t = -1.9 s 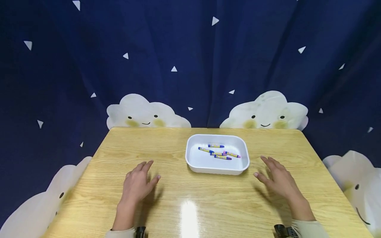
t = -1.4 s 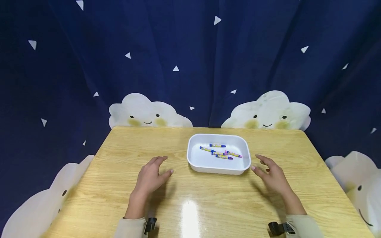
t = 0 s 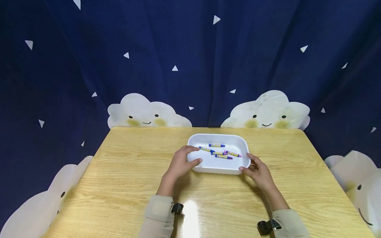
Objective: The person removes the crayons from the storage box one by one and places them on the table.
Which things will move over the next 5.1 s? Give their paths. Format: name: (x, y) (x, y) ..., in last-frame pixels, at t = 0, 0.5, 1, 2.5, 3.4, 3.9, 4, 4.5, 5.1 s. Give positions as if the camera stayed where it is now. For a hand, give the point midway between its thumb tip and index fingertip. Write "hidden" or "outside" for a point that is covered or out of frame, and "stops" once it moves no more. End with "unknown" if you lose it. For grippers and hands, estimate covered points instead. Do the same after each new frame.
pink crayon: (233, 154) (233, 154) (233, 154) (233, 154) (235, 155) (233, 148) (233, 148) (229, 148) (218, 146)
left hand: (202, 155) (211, 154) (219, 153) (231, 151) (232, 154) (232, 148) (232, 148) (226, 148) (215, 146)

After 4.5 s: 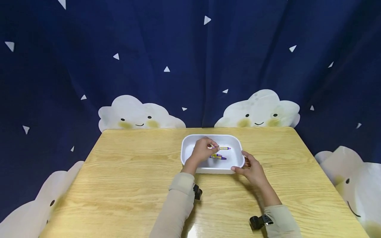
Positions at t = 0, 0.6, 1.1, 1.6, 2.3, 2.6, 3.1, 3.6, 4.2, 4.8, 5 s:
pink crayon: (223, 148) (212, 146) (195, 144) (182, 145) (172, 146) (170, 148) stops
left hand: (220, 148) (209, 147) (193, 144) (180, 146) (171, 147) (169, 148) (169, 148) (168, 150) (167, 145) (178, 145) (181, 144)

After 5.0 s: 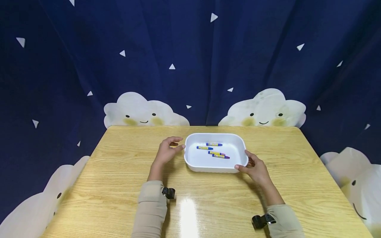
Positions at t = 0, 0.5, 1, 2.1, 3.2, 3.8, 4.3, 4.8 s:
blue crayon: (205, 147) (205, 147) (205, 147) (210, 149) (213, 145) (211, 145) (204, 147) (196, 148)
left hand: (185, 142) (195, 140) (205, 139) (208, 146) (209, 147) (207, 147) (201, 148) (193, 149)

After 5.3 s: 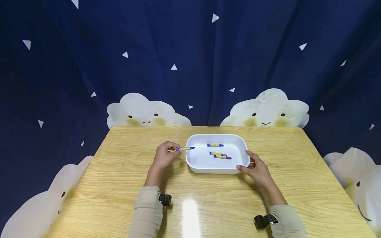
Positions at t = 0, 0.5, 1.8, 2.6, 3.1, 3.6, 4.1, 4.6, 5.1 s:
blue crayon: (186, 149) (176, 151) (173, 154) stops
left hand: (183, 150) (174, 152) (171, 154) (172, 149) (180, 149) (192, 149) (203, 148) (211, 147) (215, 149)

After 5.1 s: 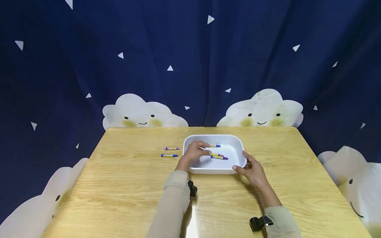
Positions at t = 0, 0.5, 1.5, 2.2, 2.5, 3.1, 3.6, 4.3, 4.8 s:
light purple crayon: (215, 155) (215, 154) (216, 150) (211, 152) (205, 155) (188, 156) (175, 159) (166, 161) (167, 163)
left hand: (212, 150) (212, 154) (214, 151) (209, 153) (203, 156) (186, 156) (172, 159) (165, 162) (165, 163)

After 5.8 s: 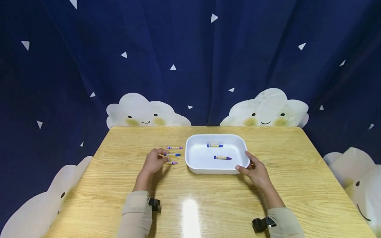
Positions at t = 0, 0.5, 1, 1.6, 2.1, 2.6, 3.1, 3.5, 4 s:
left hand: (171, 157) (181, 152) (191, 151) (207, 148) (217, 151) (220, 154) (219, 158) (218, 158) (219, 152)

